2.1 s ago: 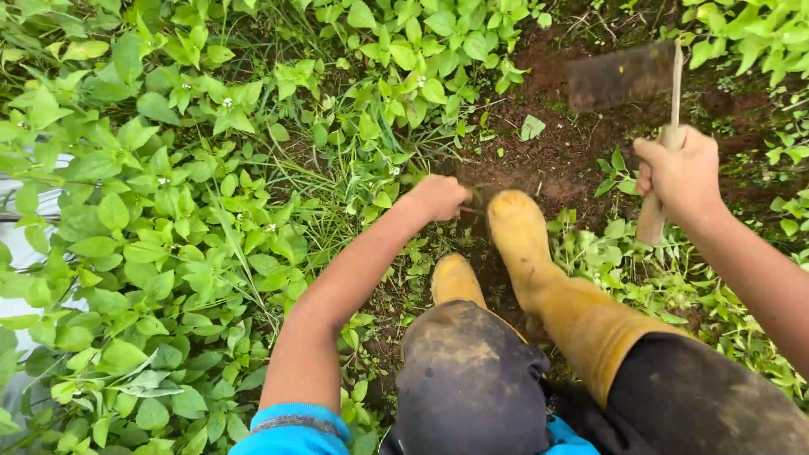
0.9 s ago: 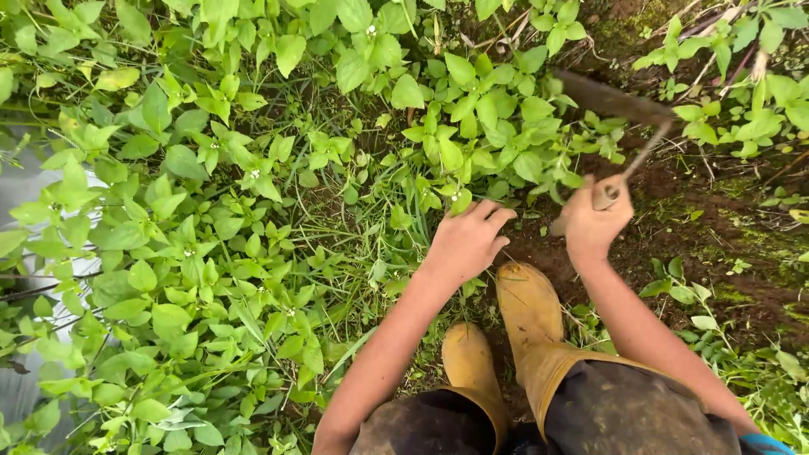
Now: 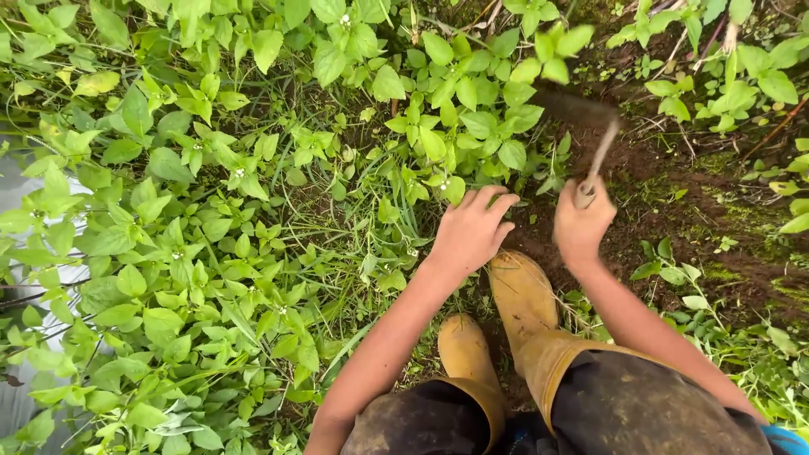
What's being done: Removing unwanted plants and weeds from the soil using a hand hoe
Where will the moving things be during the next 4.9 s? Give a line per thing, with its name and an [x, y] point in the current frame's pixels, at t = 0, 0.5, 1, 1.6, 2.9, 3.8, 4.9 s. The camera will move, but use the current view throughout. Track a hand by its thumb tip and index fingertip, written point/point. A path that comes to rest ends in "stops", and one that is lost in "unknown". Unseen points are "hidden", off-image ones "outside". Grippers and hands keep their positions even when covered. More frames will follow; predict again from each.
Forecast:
hand hoe with wooden handle: [603, 147] [580, 177] [603, 102] [551, 145] [647, 181] [512, 149] [499, 128]
bunch of leafy green weeds: [470, 116] [470, 116] [470, 116] [470, 116] [470, 116] [448, 142] [423, 160]
left hand: [509, 225]/[515, 200] [520, 227]/[528, 201] [510, 200]/[522, 179] [514, 175]/[535, 150] [501, 245]/[507, 218] [483, 208]/[499, 191] [457, 217]/[450, 186]
right hand: [568, 184]/[568, 199] [558, 215]/[555, 228] [557, 145]/[554, 158] [536, 182]/[535, 192] [595, 212]/[595, 225] [497, 186]/[499, 196] [483, 159]/[488, 165]

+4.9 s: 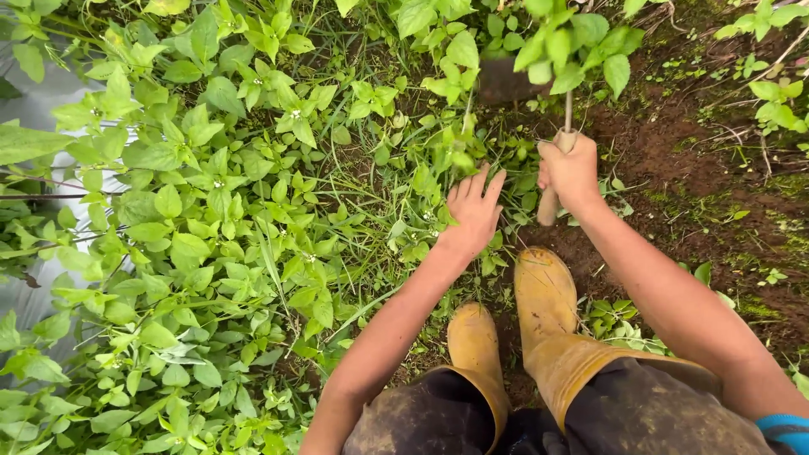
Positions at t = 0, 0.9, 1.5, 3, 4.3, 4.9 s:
hand hoe with wooden handle: [568, 116] [529, 144] [542, 160] [573, 159] [566, 114] [609, 162]
bunch of leafy green weeds: [480, 139] [462, 159] [469, 173] [521, 191] [546, 209] [546, 209]
left hand: [499, 205]/[501, 171] [486, 203]/[491, 175] [479, 223]/[484, 193] [508, 238]/[523, 228] [530, 248]/[551, 235] [530, 246]/[547, 222]
right hand: [543, 147]/[547, 152] [528, 183]/[529, 186] [535, 199]/[537, 198] [565, 190]/[566, 198] [574, 154]/[577, 169] [593, 204]/[595, 228]

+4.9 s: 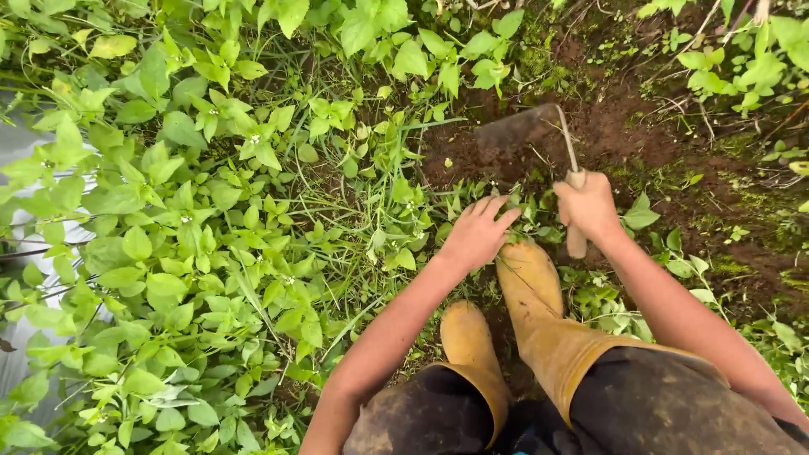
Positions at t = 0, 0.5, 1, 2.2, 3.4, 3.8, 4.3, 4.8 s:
hand hoe with wooden handle: [569, 145] [538, 199] [574, 170] [526, 187] [428, 163] [456, 218] [480, 234] [441, 104]
bunch of leafy green weeds: [516, 210] [520, 223] [523, 230] [464, 229] [422, 230] [453, 243] [470, 251] [466, 254]
left hand: [507, 237]/[519, 211] [501, 239]/[518, 216] [494, 242]/[511, 224] [448, 231]/[434, 198] [426, 257]/[425, 245] [435, 261]/[433, 249] [456, 275]/[452, 264] [449, 297]/[448, 279]
right hand: [560, 188]/[564, 211] [543, 238]/[544, 249] [570, 214]/[569, 231] [519, 225]/[527, 234] [439, 201]/[447, 210] [475, 255]/[481, 257] [498, 276]/[503, 280] [442, 152]/[448, 155]

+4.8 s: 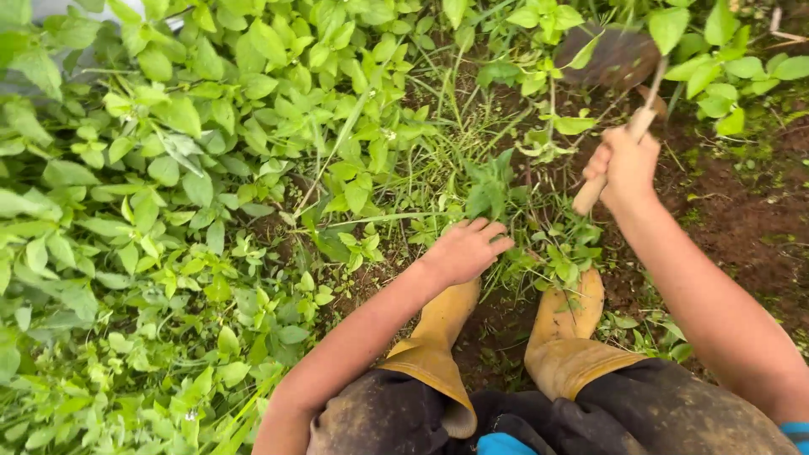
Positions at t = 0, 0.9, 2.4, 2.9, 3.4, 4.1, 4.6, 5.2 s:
hand hoe with wooden handle: [654, 88] [504, 174] [560, 64] [516, 103] [526, 94] [471, 175] [455, 189] [519, 106]
bunch of leafy green weeds: [541, 234] [509, 230] [509, 240] stops
left hand: [494, 257]/[507, 242] [450, 246]/[463, 218] [452, 249]/[468, 244] [441, 248]/[458, 243] [433, 253]/[448, 234] [445, 266]/[457, 257] [447, 270]/[461, 257] [450, 277]/[463, 262]
right hand: [605, 133]/[611, 139] [500, 220]/[500, 224] [517, 117]/[523, 124] [484, 151]/[483, 155] [504, 149]/[506, 153] [473, 216]/[474, 226] [465, 235]/[463, 238] [498, 161]/[499, 165]

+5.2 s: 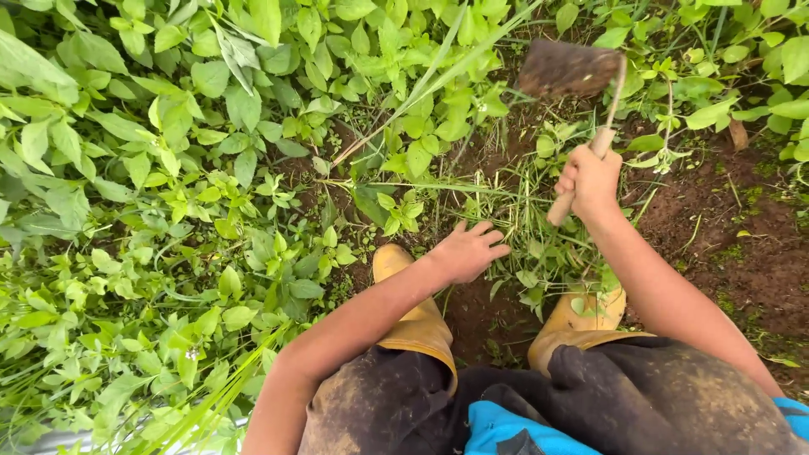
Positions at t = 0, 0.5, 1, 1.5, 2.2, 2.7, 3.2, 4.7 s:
hand hoe with wooden handle: [614, 104] [613, 105] [658, 99] [637, 179] [692, 167] [753, 195] [712, 138] [584, 134]
bunch of leafy green weeds: [554, 246] [554, 246] [554, 246] [567, 240] [557, 257] [547, 267] [549, 271] [527, 273]
left hand: [487, 264]/[503, 252] [492, 274]/[508, 262] [501, 259]/[524, 238] [515, 259]/[541, 244] [513, 286]/[532, 260] [508, 324]/[520, 306] [520, 297]/[528, 288] [494, 279]/[491, 262]
right hand: [571, 157]/[574, 161] [567, 153]/[572, 159] [613, 158]/[621, 146] [613, 220]/[617, 226] [646, 214]/[656, 214] [689, 234]/[712, 240] [656, 191]/[673, 196] [559, 184]/[571, 188]

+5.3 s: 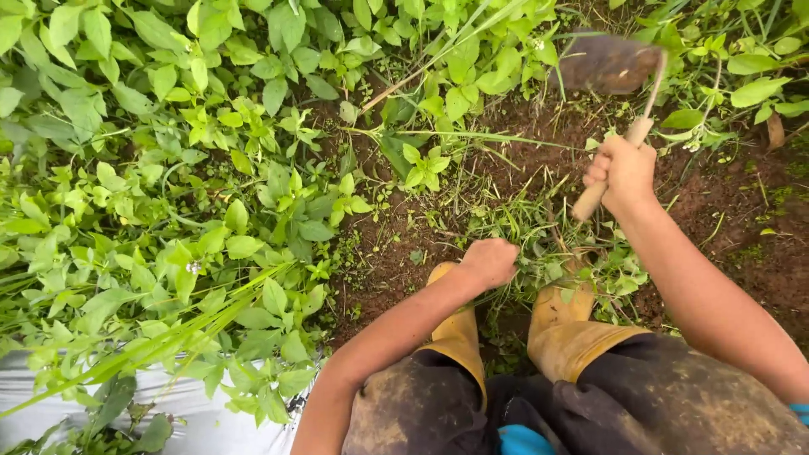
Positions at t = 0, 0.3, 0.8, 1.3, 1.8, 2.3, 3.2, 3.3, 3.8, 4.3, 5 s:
hand hoe with wooden handle: [652, 96] [549, 231] [711, 122] [729, 166] [680, 210] [650, 294] [549, 168] [552, 176] [519, 222] [560, 207] [480, 242]
bunch of leafy green weeds: [546, 253] [552, 256] [555, 261] [570, 259] [574, 271] [575, 282] [501, 312] [501, 312] [501, 312] [506, 318] [500, 334]
left hand: [513, 268]/[511, 259] [512, 258]/[520, 236] [503, 267]/[521, 246] [520, 269]/[548, 250] [519, 266]/[549, 251] [534, 259]/[576, 241] [496, 262]/[501, 242] [495, 261]/[498, 244] [494, 256]/[497, 244] [507, 308]/[522, 298] [507, 314]/[507, 311]
right hand: [601, 145]/[608, 152] [551, 280]/[555, 289] [642, 170]/[657, 168] [671, 209]/[676, 210] [648, 254]/[645, 259] [621, 326]/[623, 334] [535, 217]/[536, 226] [542, 225]/[546, 230] [521, 272]/[522, 275] [557, 261]/[555, 266] [504, 282]/[507, 289]

